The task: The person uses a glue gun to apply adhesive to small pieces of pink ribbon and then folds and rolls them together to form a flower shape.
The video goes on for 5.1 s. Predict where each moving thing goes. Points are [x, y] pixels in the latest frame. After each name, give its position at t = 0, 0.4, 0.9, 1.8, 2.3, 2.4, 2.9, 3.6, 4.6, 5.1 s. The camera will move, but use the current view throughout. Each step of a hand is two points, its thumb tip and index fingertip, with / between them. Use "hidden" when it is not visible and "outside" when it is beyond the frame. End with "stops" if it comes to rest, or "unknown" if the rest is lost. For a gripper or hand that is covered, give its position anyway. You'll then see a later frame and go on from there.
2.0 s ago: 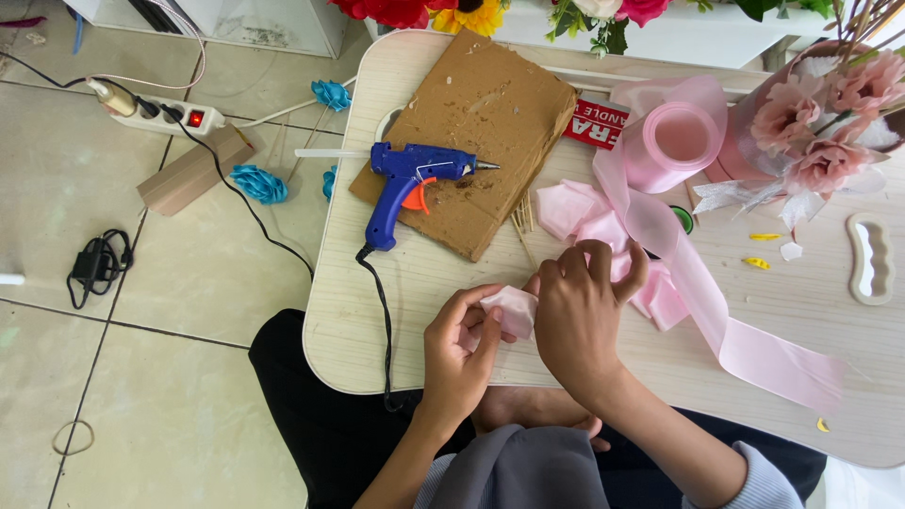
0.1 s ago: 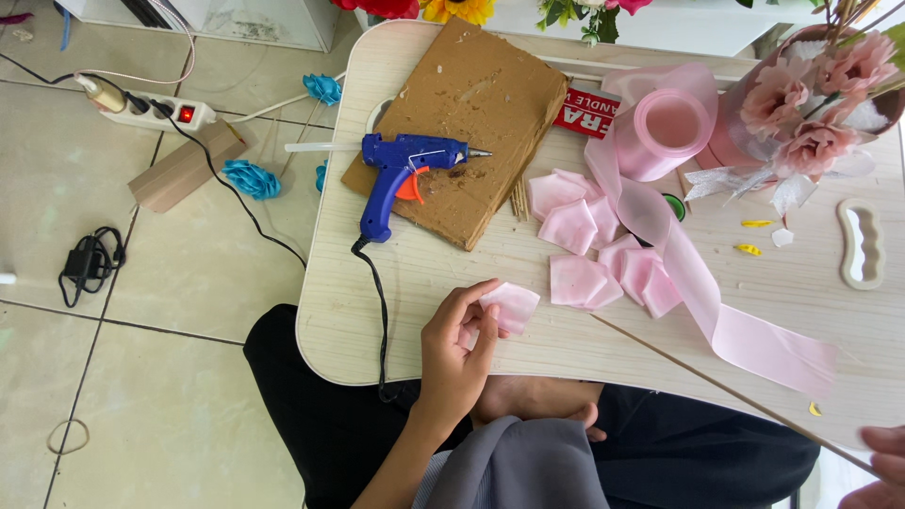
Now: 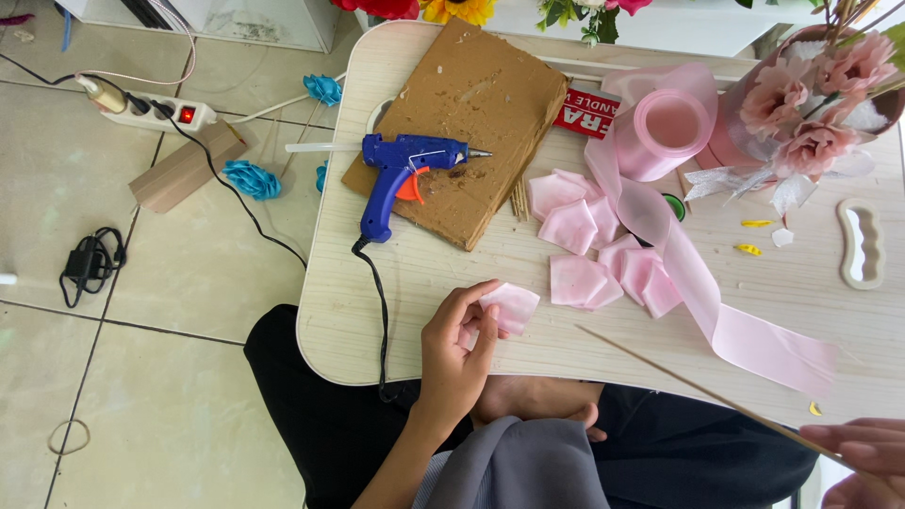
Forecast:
blue hot glue gun: [400, 163] [400, 163] [400, 163] [400, 163] [398, 155] [392, 151] [362, 121] [712, 310] [593, 353] [589, 356]
folded pink ribbon petal: [511, 307] [514, 309] [512, 307] [498, 300] [498, 300] [498, 300] [498, 300] [498, 300] [474, 280] [478, 280]
long wooden skewer: [728, 403] [723, 384] [708, 378] [699, 325] [653, 344] stops
small stack of pink ribbon petals: [581, 281] [586, 278] [575, 250] stops
left hand: [494, 309]/[500, 285] [496, 309]/[503, 286] [502, 310]/[504, 285] [395, 247]/[350, 211] [386, 215]/[366, 200] [380, 210]/[360, 195] [350, 226]/[383, 214] [549, 350]/[534, 338] [465, 269]/[466, 254] [468, 266]/[470, 255]
right hand: [818, 489]/[851, 438] [859, 446]/[828, 464] [795, 451]/[785, 457] [581, 303]/[566, 294] [573, 301]/[560, 297] [572, 302]/[560, 297] [534, 303]/[524, 290] [646, 369]/[620, 304] [580, 386]/[562, 368] [579, 399]/[565, 386]

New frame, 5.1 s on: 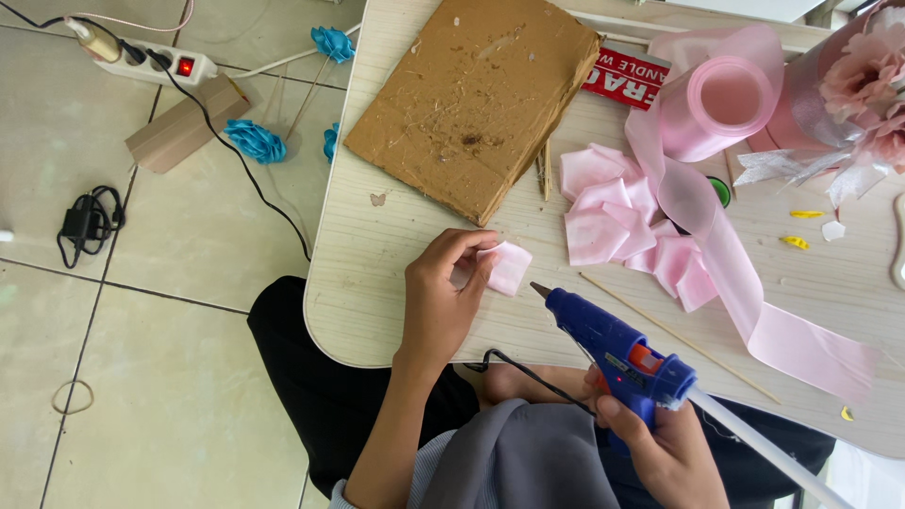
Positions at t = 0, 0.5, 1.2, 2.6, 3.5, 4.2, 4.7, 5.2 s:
blue hot glue gun: [619, 353] [597, 347] [594, 347] [594, 337] [597, 328] [602, 316] [605, 309] [598, 326]
right hand: [604, 398]/[588, 381] [585, 382]/[579, 387] [588, 384]/[583, 393] [587, 373]/[584, 392] [587, 364]/[587, 389] [593, 356]/[586, 374] [595, 347]/[588, 362] [591, 362]/[586, 378]

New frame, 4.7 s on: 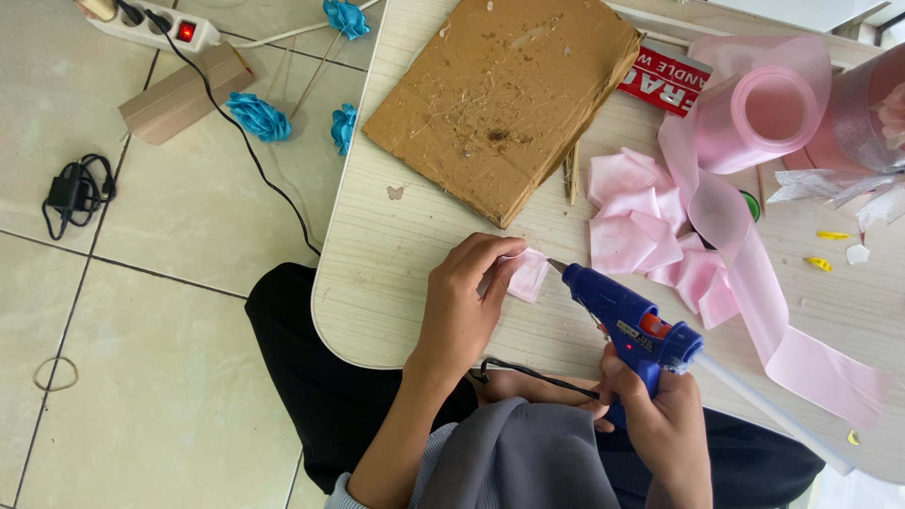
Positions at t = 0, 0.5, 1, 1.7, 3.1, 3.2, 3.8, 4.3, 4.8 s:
blue hot glue gun: [631, 324] [622, 340] [619, 352] [615, 358] [506, 223] [486, 207] [470, 195] stops
folded pink ribbon petal: [526, 273] [527, 272] [527, 274] [527, 275] [306, 257] [290, 278] [549, 325] [614, 340] [600, 320]
long wooden skewer: [696, 353] [696, 353] [696, 353] [696, 353] [696, 353] [696, 353] [696, 353] [707, 355] [715, 370]
left hand: [518, 257]/[523, 246] [515, 257]/[522, 246] [513, 257]/[524, 245] [513, 258]/[524, 245] [278, 266]/[250, 255] [260, 286]/[229, 276] [530, 305]/[528, 296] [597, 335]/[620, 327] [582, 324]/[593, 314]
right hand: [614, 360]/[604, 374] [609, 375]/[601, 390] [610, 386]/[609, 403] [608, 395]/[606, 412] [514, 280]/[539, 232] [496, 263]/[524, 214] [642, 302]/[648, 277] [695, 348]/[690, 339] [696, 374]/[674, 360]

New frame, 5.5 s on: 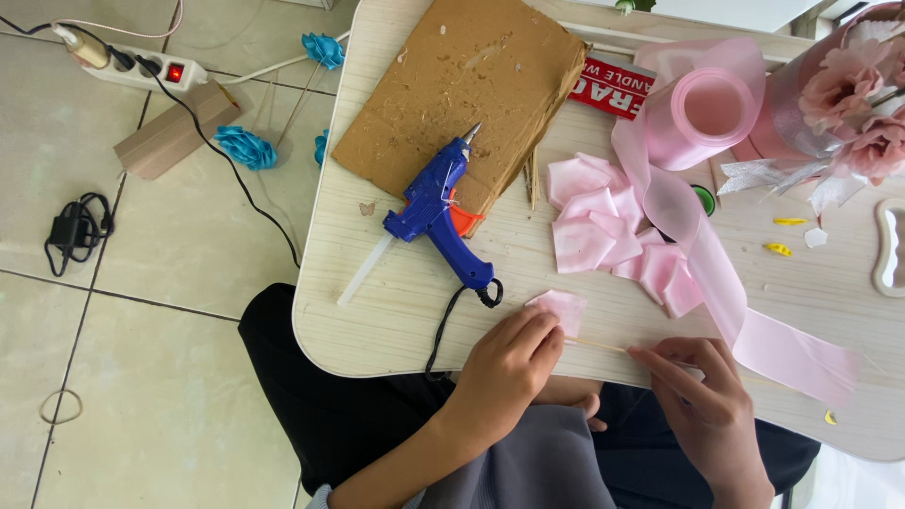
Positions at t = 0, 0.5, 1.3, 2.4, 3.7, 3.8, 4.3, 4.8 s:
left hand: [548, 333]/[558, 333] [560, 327]/[557, 336] [559, 329]/[557, 338] [555, 326]/[561, 336] [551, 334]/[562, 330] [558, 336]/[565, 332] [567, 335]/[555, 360] [578, 333]/[564, 345]
right hand: [659, 364]/[636, 349] [656, 369]/[632, 351] [665, 373]/[630, 351] [582, 342]/[584, 333] [589, 346]/[584, 333] stops

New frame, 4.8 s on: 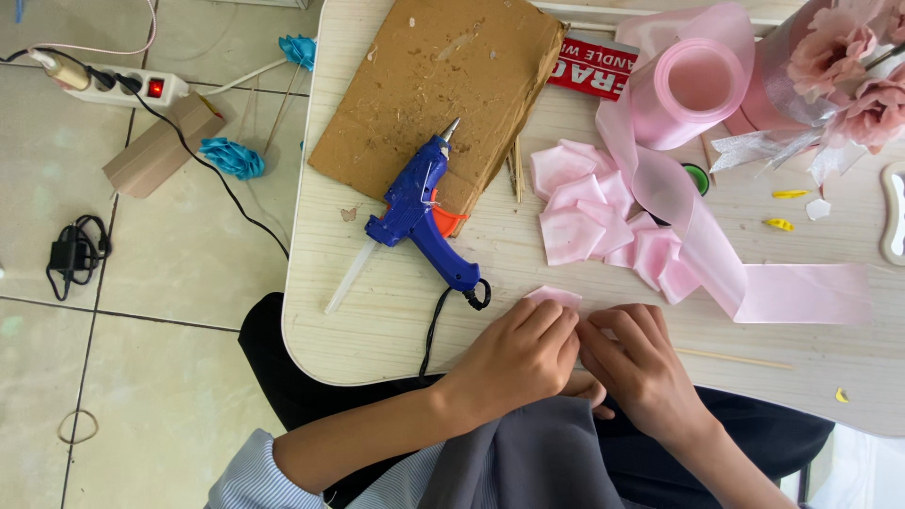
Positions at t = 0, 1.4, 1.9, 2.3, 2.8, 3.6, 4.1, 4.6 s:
left hand: [570, 329]/[557, 341] [542, 323]/[552, 330] [549, 323]/[547, 336] [584, 363]/[558, 333] [596, 373]/[556, 326] [572, 333]/[559, 337] [544, 324]/[552, 343] [613, 373]/[551, 341]

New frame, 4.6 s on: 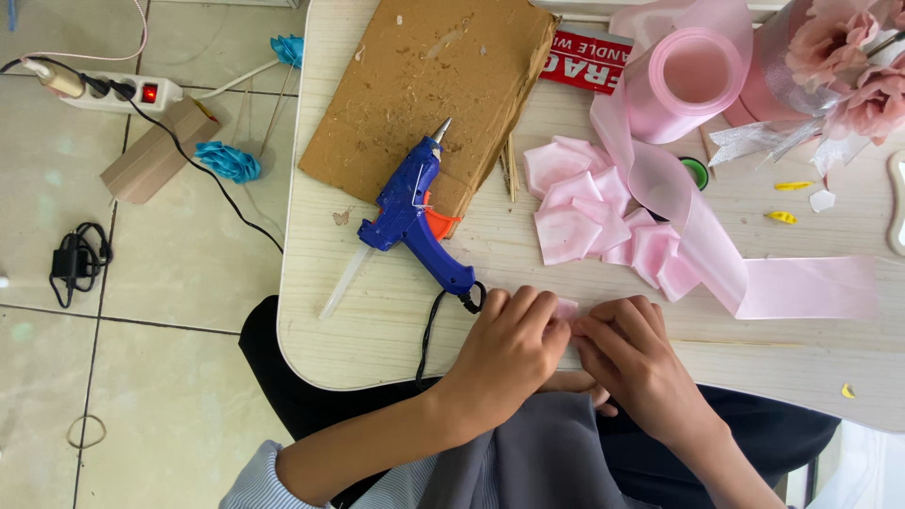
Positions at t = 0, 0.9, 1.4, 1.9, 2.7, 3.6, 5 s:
left hand: [610, 374]/[547, 342] [596, 373]/[559, 336] [558, 330]/[556, 337] [572, 334]/[544, 347] [547, 318]/[549, 341] [608, 381]/[554, 333] [557, 317]/[559, 328]
right hand: [580, 340]/[576, 325] [582, 339]/[575, 332] [588, 340]/[582, 335] [613, 347]/[579, 332] [595, 334]/[581, 329] [581, 343]/[578, 333] [587, 356]/[579, 313]

